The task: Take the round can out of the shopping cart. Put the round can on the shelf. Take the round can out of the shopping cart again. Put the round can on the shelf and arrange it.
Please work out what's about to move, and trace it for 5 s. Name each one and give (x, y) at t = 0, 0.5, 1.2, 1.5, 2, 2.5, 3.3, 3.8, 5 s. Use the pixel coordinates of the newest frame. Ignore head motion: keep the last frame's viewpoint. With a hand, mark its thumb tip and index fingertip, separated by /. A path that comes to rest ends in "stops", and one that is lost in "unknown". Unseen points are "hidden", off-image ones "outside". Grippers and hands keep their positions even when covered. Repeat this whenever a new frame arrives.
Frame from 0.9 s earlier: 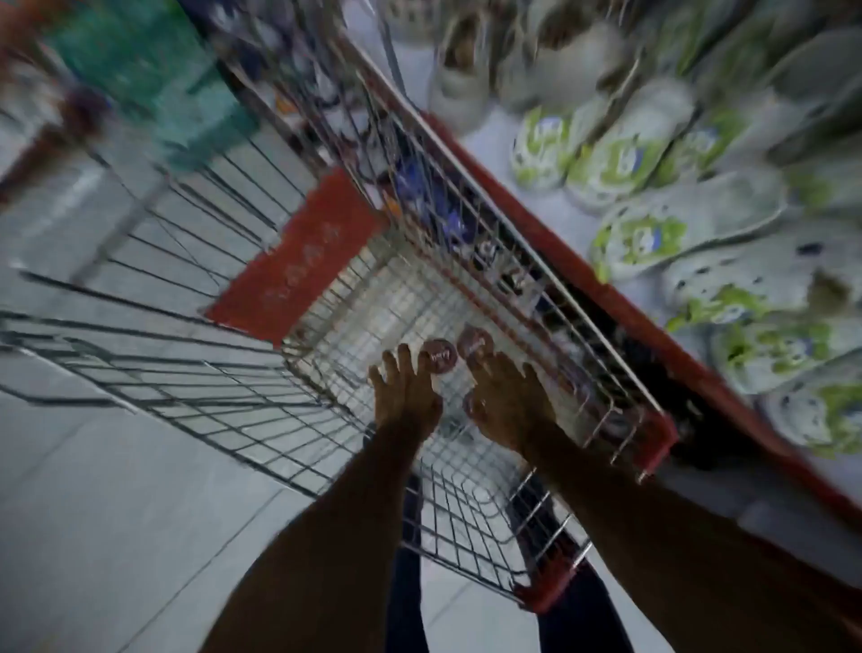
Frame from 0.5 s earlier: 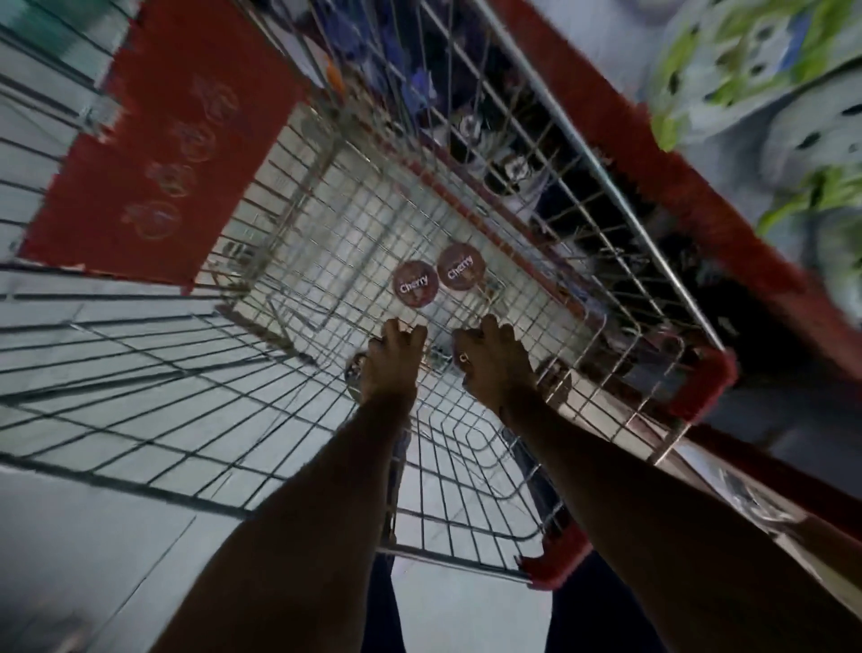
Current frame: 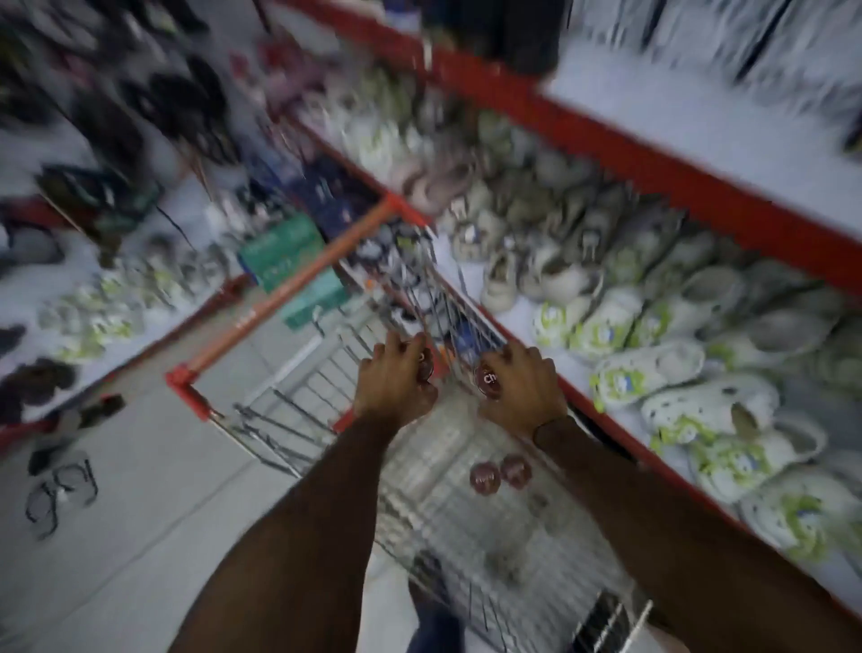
round maroon Cherry polish can: (423, 365) (793, 107) outside outside outside stops
round maroon Cherry polish can: (489, 378) outside outside outside outside outside stops
round maroon Cherry polish can: (485, 477) (485, 477) (485, 477) (485, 477) (485, 477) (485, 477) (451, 422) (421, 372) outside
round maroon Cherry polish can: (516, 471) (516, 471) (516, 471) (516, 471) (516, 471) (516, 471) (489, 417) (463, 365) outside
left hand: (428, 381)/(417, 333) (812, 171)/(829, 57) outside outside outside (557, 293)/(549, 288) (470, 501)/(476, 475) (426, 388)/(422, 353) outside
right hand: (483, 398)/(489, 353) outside outside outside outside (621, 303)/(632, 289) (512, 493)/(507, 475) (459, 380)/(461, 355) outside

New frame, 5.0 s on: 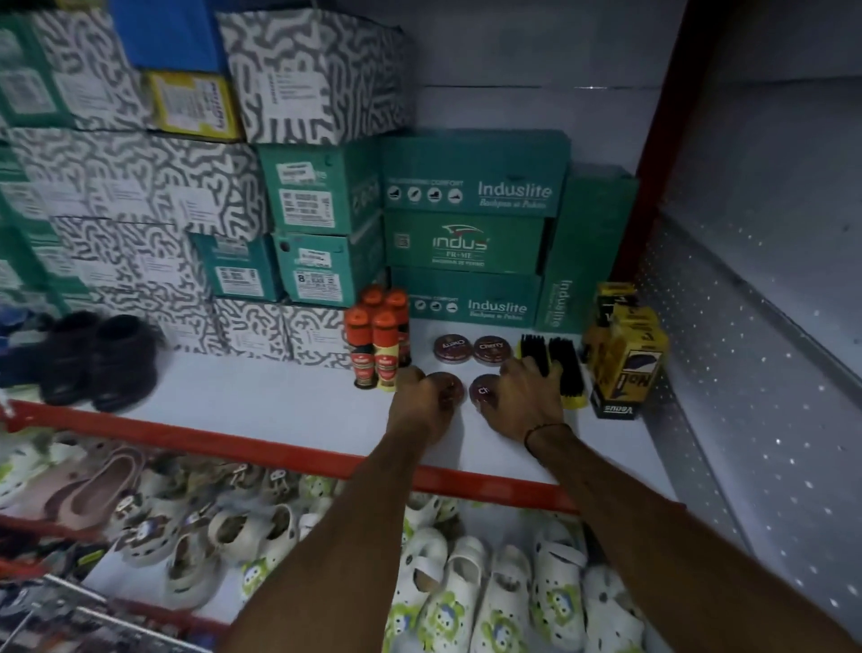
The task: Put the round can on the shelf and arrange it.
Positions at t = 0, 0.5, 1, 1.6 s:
round maroon Cherry polish can: (447, 390) (460, 371) stops
round maroon Cherry polish can: (485, 390) (489, 372) (491, 371) (497, 372)
left hand: (449, 400)/(461, 388) (459, 379)/(466, 366) (462, 376)/(463, 348) (524, 403)/(540, 367)
right hand: (484, 396)/(496, 389) (494, 383)/(491, 372) (502, 377)/(507, 362) (561, 410)/(562, 371)

